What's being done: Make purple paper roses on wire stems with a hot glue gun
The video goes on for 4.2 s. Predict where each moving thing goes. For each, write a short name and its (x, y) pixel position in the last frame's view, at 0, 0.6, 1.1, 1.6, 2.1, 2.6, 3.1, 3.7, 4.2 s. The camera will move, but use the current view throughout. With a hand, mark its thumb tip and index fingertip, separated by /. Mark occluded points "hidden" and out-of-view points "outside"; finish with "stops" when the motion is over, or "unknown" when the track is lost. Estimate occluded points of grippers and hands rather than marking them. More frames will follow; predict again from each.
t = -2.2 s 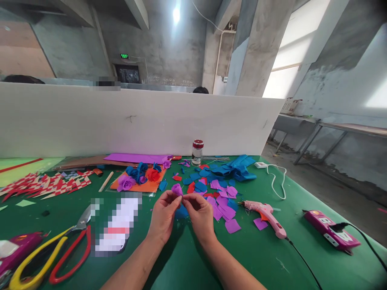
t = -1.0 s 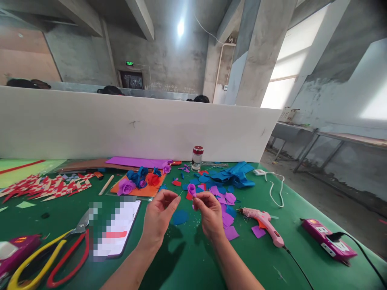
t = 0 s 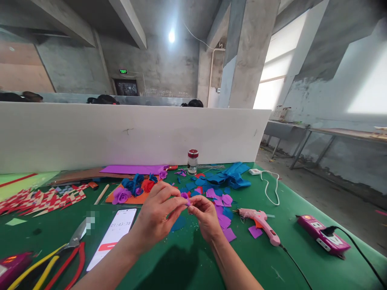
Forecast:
purple paper rose: (186, 197) (187, 199) (187, 199) (188, 201) (187, 199) (186, 198) (186, 196) (178, 197) (173, 198)
left hand: (168, 204)/(175, 203) (166, 207)/(174, 207) (165, 205)/(174, 205) (163, 204)/(171, 205) (164, 205)/(172, 204) (166, 204)/(172, 204) (161, 201)/(165, 199) (171, 204)/(170, 201) (168, 204)/(167, 204)
right hand: (174, 206)/(176, 201) (176, 206)/(177, 204) (175, 208)/(177, 206) (176, 209)/(178, 207) (176, 207)/(178, 205) (174, 206)/(176, 204) (176, 203)/(177, 199) (172, 203)/(175, 199) (169, 208)/(169, 208)

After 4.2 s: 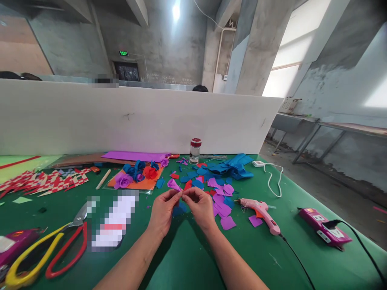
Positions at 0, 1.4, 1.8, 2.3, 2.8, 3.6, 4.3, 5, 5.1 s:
purple paper rose: (174, 185) (180, 188) (182, 189) stops
pink hot glue gun: (261, 210) (261, 210) (263, 209) (242, 199) (218, 202) (215, 202) stops
left hand: (169, 191)/(168, 191) (174, 195)/(174, 195) (174, 197)/(174, 198) (176, 199)/(176, 200) stops
right hand: (169, 194)/(169, 194) (248, 195)/(244, 191) (253, 213)/(256, 221) (236, 214)/(235, 203) (209, 217)/(208, 206) (206, 217)/(205, 205) (205, 219)/(204, 209) stops

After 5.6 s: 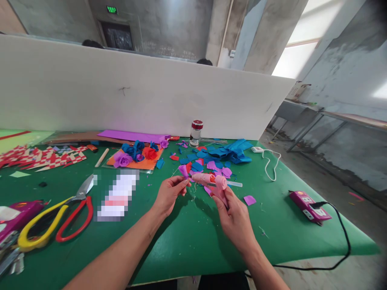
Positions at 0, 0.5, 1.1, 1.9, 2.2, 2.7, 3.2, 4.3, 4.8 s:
pink hot glue gun: (213, 181) (214, 182) (214, 182) (258, 180) (262, 187) (261, 191) stops
left hand: (177, 179)/(177, 182) (177, 179)/(176, 182) (177, 179)/(176, 182) (178, 181)/(179, 181) (180, 182)/(179, 183) (179, 181)/(179, 182) (170, 173)/(169, 175) (175, 177)/(174, 178) (173, 177)/(173, 176)
right hand: (203, 197)/(201, 186) (203, 196)/(201, 185) (204, 197)/(202, 190) (247, 185)/(242, 185) (255, 190)/(251, 192) (213, 189)/(207, 176) (186, 193)/(182, 200) (173, 175)/(174, 175) (172, 176)/(171, 174)

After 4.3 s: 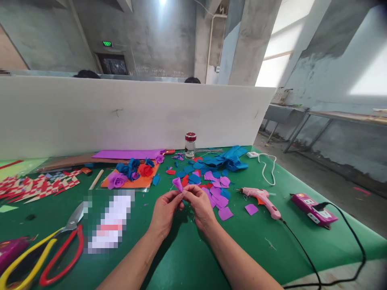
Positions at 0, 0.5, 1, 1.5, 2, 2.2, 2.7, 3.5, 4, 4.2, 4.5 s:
purple paper rose: (178, 184) (177, 185) (172, 182) (181, 186) (183, 180) (185, 182) (186, 184) (187, 182) (188, 181) (191, 178) (194, 179)
left hand: (171, 192)/(172, 194) (170, 193)/(170, 192) (166, 190)/(167, 190) (174, 195)/(174, 200) (171, 193)/(172, 193) (171, 195)/(172, 195) (171, 196)/(172, 197) (173, 195)/(174, 195) (175, 194)/(175, 195) (175, 194)/(175, 190) (165, 170)/(164, 173)

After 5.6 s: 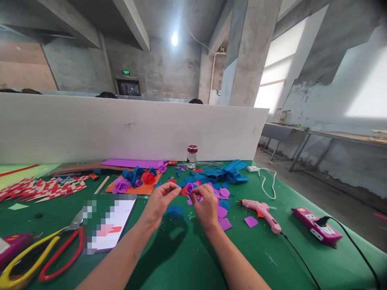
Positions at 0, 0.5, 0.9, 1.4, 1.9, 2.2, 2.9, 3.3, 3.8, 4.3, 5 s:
purple paper rose: (190, 188) (196, 186) (194, 188) (182, 206) (188, 204) (190, 200) (175, 193) (191, 242) (211, 242) (212, 252) (207, 257)
right hand: (177, 189)/(177, 194) (180, 187)/(180, 192) (178, 189)/(179, 194) (170, 200)/(166, 203) (177, 195)/(171, 196) (176, 194)/(171, 194) (159, 207)/(163, 209) (175, 264)/(177, 268) (194, 263)/(190, 267) (195, 270)/(186, 269) (188, 274)/(183, 279)

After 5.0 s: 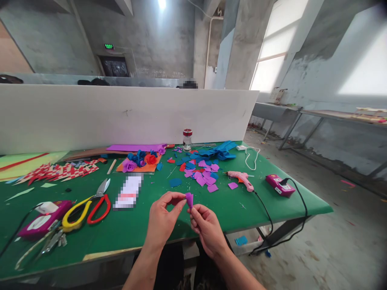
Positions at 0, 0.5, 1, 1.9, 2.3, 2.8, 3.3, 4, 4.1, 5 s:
purple paper rose: (190, 199) (188, 200) (187, 199) (186, 199) (186, 199) (190, 193) (200, 195) (184, 186) (182, 184) (187, 172)
left hand: (171, 199)/(173, 198) (171, 201)/(171, 203) (171, 200)/(171, 201) (173, 199)/(172, 201) (174, 199)/(173, 201) (159, 192)/(157, 187) (154, 213)/(157, 203) (153, 218)/(162, 208) (155, 220)/(164, 210) (162, 159)/(166, 156)
right hand: (177, 207)/(175, 212) (177, 207)/(175, 211) (178, 206)/(176, 210) (179, 205)/(175, 208) (179, 204)/(175, 208) (181, 200)/(178, 203) (186, 200)/(182, 201) (172, 194)/(170, 196) (172, 193)/(169, 195) (176, 178)/(173, 181)

